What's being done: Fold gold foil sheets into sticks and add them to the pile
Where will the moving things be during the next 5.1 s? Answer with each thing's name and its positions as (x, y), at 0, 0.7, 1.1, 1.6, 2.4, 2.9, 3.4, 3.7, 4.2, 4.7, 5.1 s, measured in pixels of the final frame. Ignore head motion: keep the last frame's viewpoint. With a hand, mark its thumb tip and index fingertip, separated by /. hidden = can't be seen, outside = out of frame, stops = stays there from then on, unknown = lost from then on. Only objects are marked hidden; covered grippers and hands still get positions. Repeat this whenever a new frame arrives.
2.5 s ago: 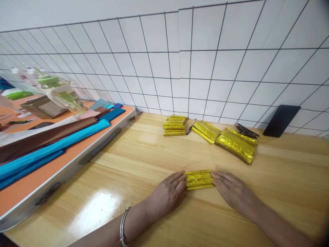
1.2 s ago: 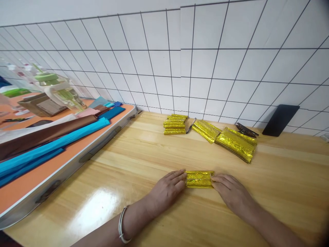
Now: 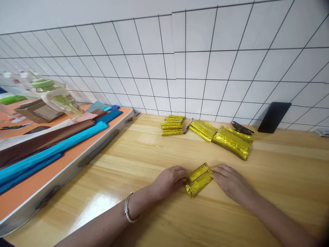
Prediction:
gold foil sheet: (199, 180) (204, 175) (203, 171) (202, 172) (204, 170) (203, 174) (204, 174) (203, 174) (204, 173) stops
left hand: (187, 179)/(191, 181) (198, 195)/(209, 191) (201, 192)/(210, 188) (186, 181)/(191, 179) (188, 176)/(191, 175) (188, 179)/(190, 182) (188, 179)/(193, 179) (190, 180)/(195, 176) (190, 178)/(192, 178) (189, 170)/(191, 172) (190, 168)/(190, 171)
right hand: (217, 178)/(210, 177) (207, 158)/(198, 156) (222, 190)/(216, 185) (223, 186)/(215, 181) (222, 183)/(216, 182) (224, 186)/(219, 186) (223, 185)/(217, 181) (223, 185)/(216, 181) (224, 183)/(219, 181) (223, 174)/(219, 175) (221, 172)/(220, 175)

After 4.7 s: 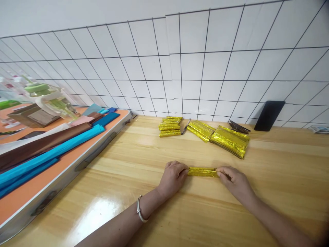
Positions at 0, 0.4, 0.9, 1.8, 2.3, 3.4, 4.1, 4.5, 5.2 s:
gold foil sheet: (202, 172) (203, 172) (202, 172) (201, 176) (201, 173) (203, 172) (204, 172) (203, 173) (197, 178)
left hand: (187, 170)/(189, 172) (187, 168)/(188, 171) (188, 169)/(188, 170) (186, 174)/(188, 175) (184, 169)/(187, 171) (190, 171)/(191, 161) (190, 171)/(186, 168) (188, 170)/(184, 172) (185, 173)/(183, 174)
right hand: (220, 173)/(217, 174) (219, 171)/(218, 174) (218, 171)/(217, 172) (218, 172)/(215, 174) (219, 174)/(217, 174) (223, 177)/(219, 177) (222, 175)/(220, 175) (221, 176)/(218, 176) (213, 177)/(216, 181)

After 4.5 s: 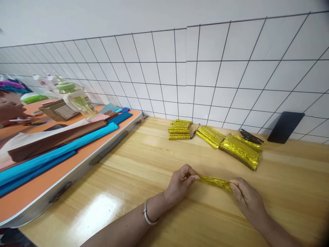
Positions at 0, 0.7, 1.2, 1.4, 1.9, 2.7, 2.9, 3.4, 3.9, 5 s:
gold foil sheet: (213, 182) (206, 186) (208, 187) (210, 188) (209, 187) (208, 188) (204, 186) (203, 184) (208, 190) (210, 196)
left hand: (199, 176)/(194, 178) (193, 179)/(192, 180) (197, 185)/(201, 185) (204, 195)/(213, 191) (212, 210)/(219, 195) (217, 222)/(222, 200) (217, 223)/(216, 206) (203, 223)/(206, 190) (206, 232)/(207, 192) (203, 230)/(208, 203)
right hand: (233, 187)/(229, 187) (223, 187)/(226, 192) (222, 186)/(225, 191) (222, 186)/(226, 191) (222, 187)/(226, 191) (225, 187)/(222, 186) (212, 203)/(209, 184) (207, 214)/(206, 187) (216, 217)/(215, 191) (182, 203)/(182, 180)

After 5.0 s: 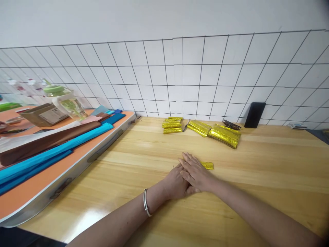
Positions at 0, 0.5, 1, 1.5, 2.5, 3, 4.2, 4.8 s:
gold foil sheet: (203, 165) (197, 163) (195, 164) (196, 164) hidden hidden (196, 161) (197, 162)
left hand: (199, 190)/(202, 172) (198, 191)/(198, 165) (193, 177)/(191, 160) (193, 175)/(191, 160) (203, 187)/(203, 163) (203, 187)/(203, 163) unknown
right hand: (181, 173)/(179, 159) (202, 181)/(200, 162) (205, 181)/(203, 163) unknown

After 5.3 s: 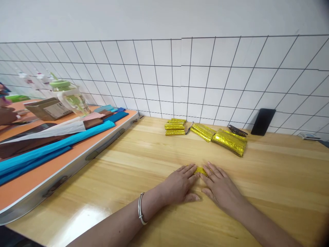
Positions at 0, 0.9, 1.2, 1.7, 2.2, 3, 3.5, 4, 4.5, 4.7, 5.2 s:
left hand: (201, 202)/(201, 175) (185, 182)/(192, 174) (183, 180)/(191, 174) (183, 177)/(184, 178) (186, 177)/(186, 180) (185, 177)/(189, 176) (186, 174)/(189, 176) (190, 177)/(191, 175) unknown
right hand: (203, 189)/(200, 174) (220, 187)/(212, 177) (223, 185)/(214, 178) (222, 185)/(214, 178) (222, 186)/(214, 178) (217, 179)/(214, 176) (217, 179)/(215, 177) (209, 190)/(204, 171) unknown

